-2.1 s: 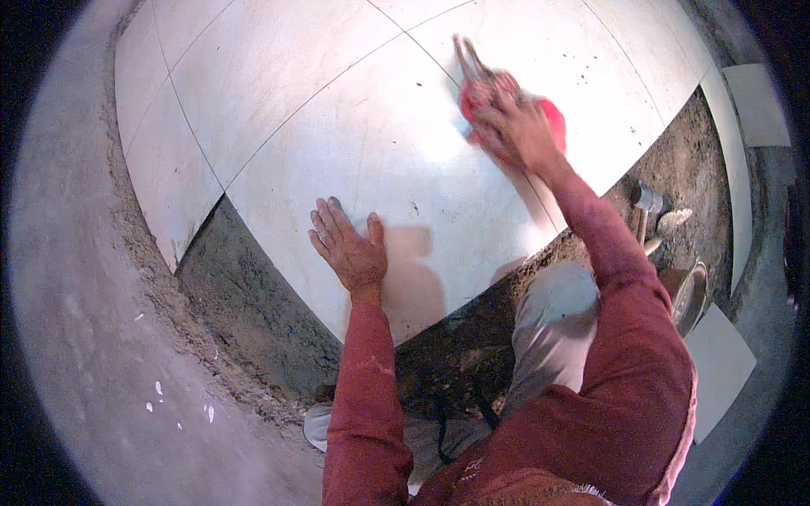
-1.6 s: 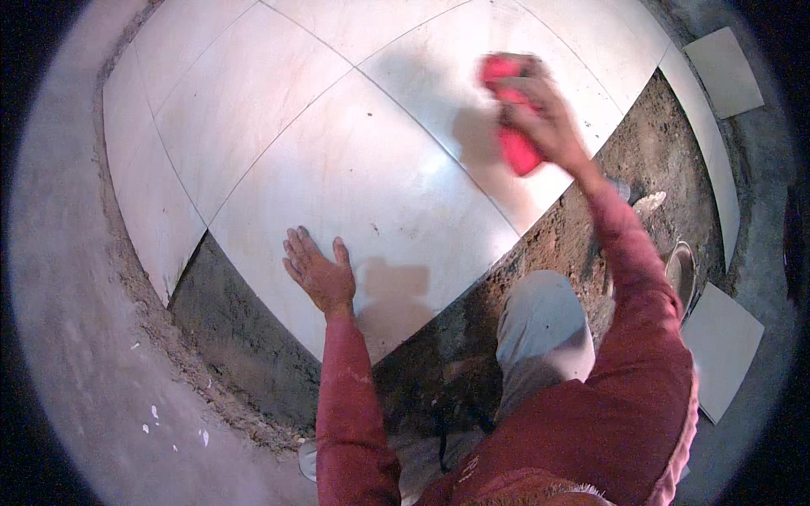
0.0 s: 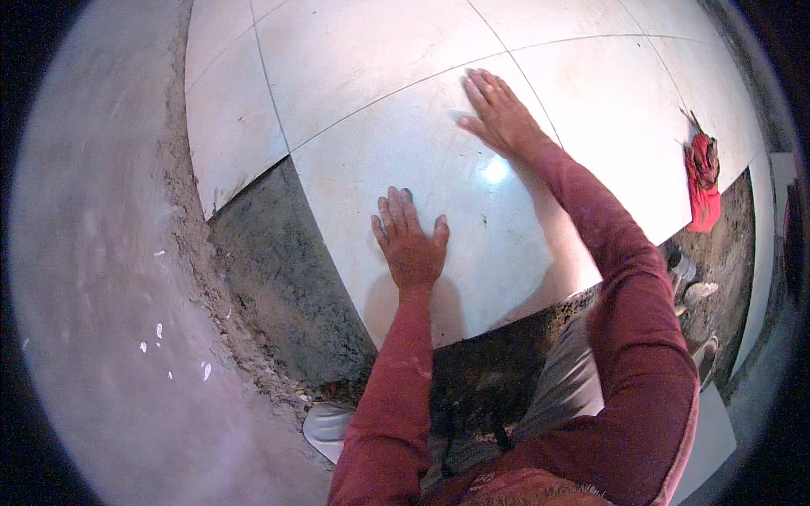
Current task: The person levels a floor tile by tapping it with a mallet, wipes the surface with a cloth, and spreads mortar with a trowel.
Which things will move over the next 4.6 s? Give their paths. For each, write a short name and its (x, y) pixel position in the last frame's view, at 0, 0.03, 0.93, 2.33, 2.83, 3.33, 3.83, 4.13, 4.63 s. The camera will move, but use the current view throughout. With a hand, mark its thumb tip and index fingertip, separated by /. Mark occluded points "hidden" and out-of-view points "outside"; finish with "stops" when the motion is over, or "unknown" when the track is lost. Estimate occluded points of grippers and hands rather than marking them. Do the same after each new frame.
red and striped cloth: (702, 180) (702, 180) (702, 180) (312, 114) (502, 54) (592, 212) (692, 184) (680, 169) hidden
left hand: (439, 219)/(401, 193) (441, 218)/(403, 191) (437, 220)/(400, 191) (447, 209)/(412, 173) (444, 214)/(407, 166) (433, 206)/(397, 161) (427, 198)/(394, 152) (426, 202)/(386, 155) (424, 201)/(383, 155)
right hand: (456, 112)/(465, 73) (461, 107)/(470, 72) (442, 128)/(455, 89) (297, 142)/(289, 128) (491, 35)/(494, 25) (589, 235)/(594, 207) (693, 166)/(711, 150) (538, 246)/(575, 213) (550, 216)/(570, 163)

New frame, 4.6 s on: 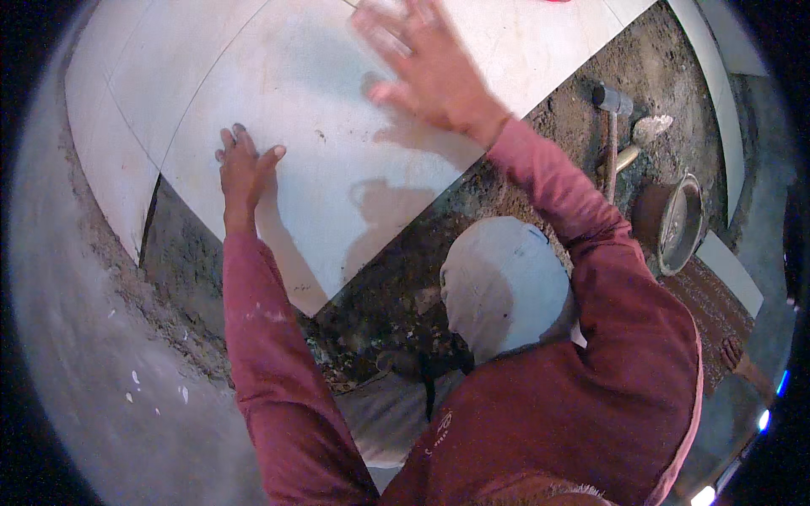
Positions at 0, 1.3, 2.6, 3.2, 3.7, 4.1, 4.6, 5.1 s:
red and striped cloth: hidden outside outside (199, 63) (190, 78) outside outside outside
left hand: (283, 147)/(235, 126) (340, 117)/(299, 105) (343, 112)/(298, 103) (347, 126)/(306, 114) (347, 130)/(306, 119) (353, 118)/(307, 106) (289, 105)/(253, 91) (181, 99)/(163, 96)
right hand: (371, 93)/(364, 30) outside outside (191, 131)/(176, 120) (182, 108)/(173, 95) outside outside outside

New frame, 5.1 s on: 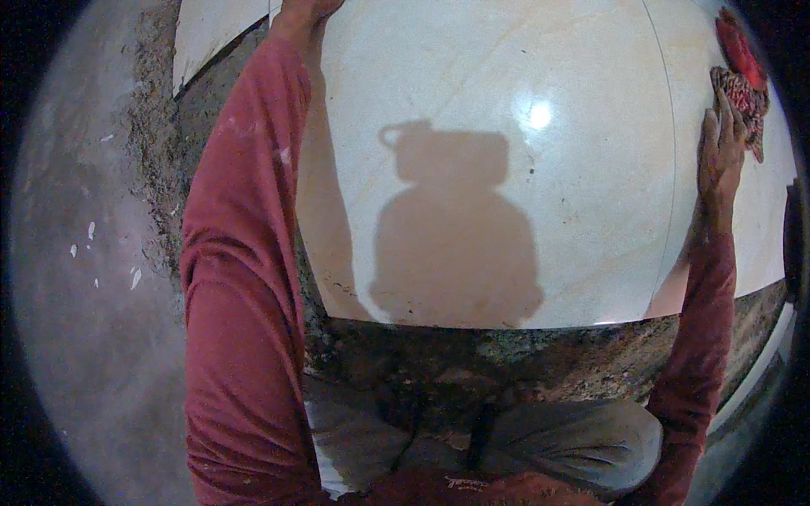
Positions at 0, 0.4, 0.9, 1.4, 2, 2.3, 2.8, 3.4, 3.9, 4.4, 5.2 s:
rubber mallet with wooden handle: hidden hidden hidden (702, 347) (702, 347) (695, 346) (747, 212) hidden (707, 52) (713, 29) (701, 6)
left hand: outside outside (646, 31)/outside (634, 326)/(663, 277) (540, 211)/(532, 127) (526, 219)/(543, 115) (531, 222)/(561, 114) (524, 224)/(552, 116) (551, 223)/(585, 120) (524, 223)/(549, 119) (532, 222)/(561, 110)
right hand: (712, 111)/(720, 87) (710, 104)/(718, 80) (717, 95)/(718, 76) (720, 95)/(721, 85) (671, 356)/(691, 351) (669, 363)/(671, 362) (710, 292)/(699, 277) unknown

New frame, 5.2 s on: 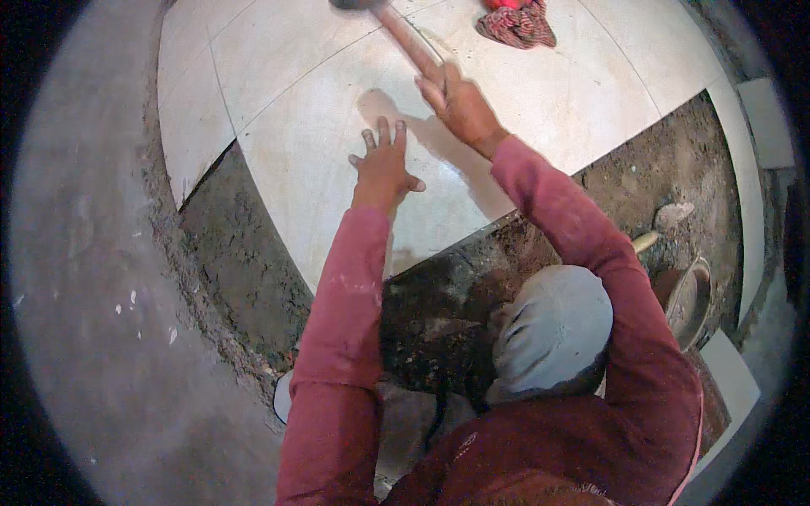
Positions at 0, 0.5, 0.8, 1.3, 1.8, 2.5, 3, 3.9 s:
rubber mallet with wooden handle: (395, 25) (350, 32) (396, 32) hidden hidden (421, 15) (332, 87) (244, 147)
left hand: (415, 191)/(395, 124) (406, 203)/(386, 136) (412, 182)/(391, 118) (407, 182)/(387, 117) (404, 186)/(384, 122) (420, 187)/(401, 119) (424, 190)/(407, 125) (431, 160)/(416, 130)
right hand: (414, 84)/(436, 76) (396, 82)/(423, 73) (421, 67)/(439, 57) (458, 50)/(464, 41) (451, 79)/(468, 57) (435, 68)/(451, 57) (363, 96)/(376, 84) (294, 147)/(301, 128)

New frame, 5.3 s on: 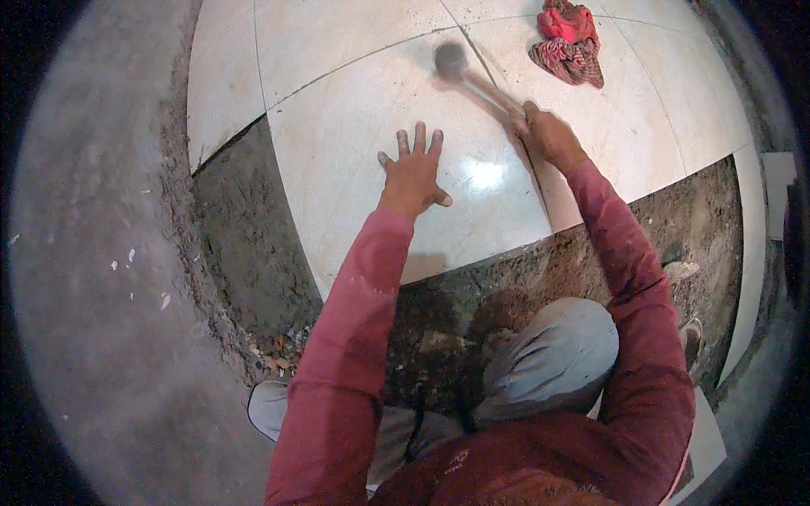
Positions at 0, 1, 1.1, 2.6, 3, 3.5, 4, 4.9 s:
red and striped cloth: (567, 43) (518, 21) (505, 10) (506, 84) (606, 265) (474, 39) (337, 84) (509, 91)
rubber mallet with wooden handle: (475, 83) (639, 100) stops
left hand: (444, 203)/(436, 132) (440, 170)/(433, 142) (442, 170)/(435, 142) (440, 171)/(436, 142) (438, 168)/(434, 138) (443, 171)/(437, 143) (449, 175)/(447, 148) (437, 169)/(434, 142)
right hand: (513, 120)/(529, 116) outside outside (497, 89)/(488, 69) (606, 255)/(604, 230) (438, 40)/(437, 29) (292, 100)/(291, 92) (497, 99)/(495, 79)

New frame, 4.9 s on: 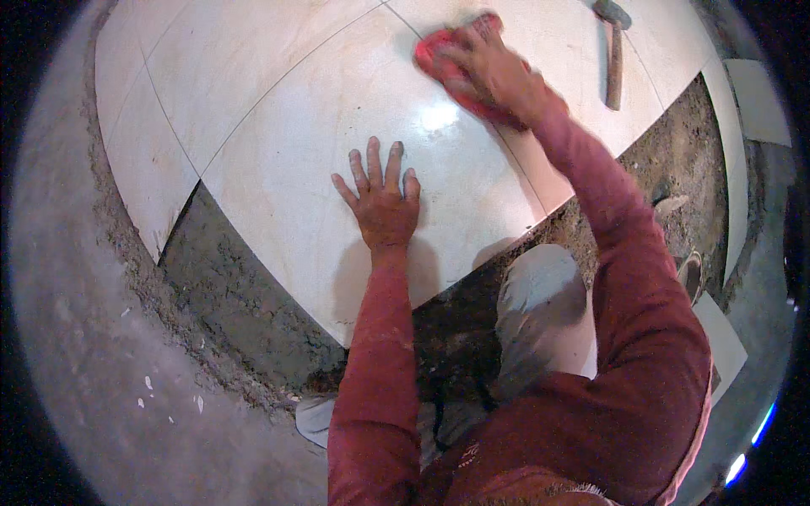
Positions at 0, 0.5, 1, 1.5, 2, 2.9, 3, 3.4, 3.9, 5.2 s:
red and striped cloth: (471, 70) (567, 176) (451, 50) (230, 89) (252, 50) (529, 141) (521, 168) (461, 70) (228, 143) (380, 52)
left hand: (409, 174)/(398, 146) (383, 153)/(369, 132) (482, 58)/(454, 13) (218, 112)/(205, 106) (299, 29)/(272, 6) (522, 155)/(536, 118) (516, 196)/(521, 149) (477, 60)/(475, 27) (226, 118)/(204, 110) (406, 22)/(394, 5)
right hand: (456, 77)/(448, 53) (585, 146)/(577, 111) (514, 37)/(519, 17) (525, 24)/(528, 6) (517, 11)/outside outside outside outside outside (559, 45)/(553, 31)

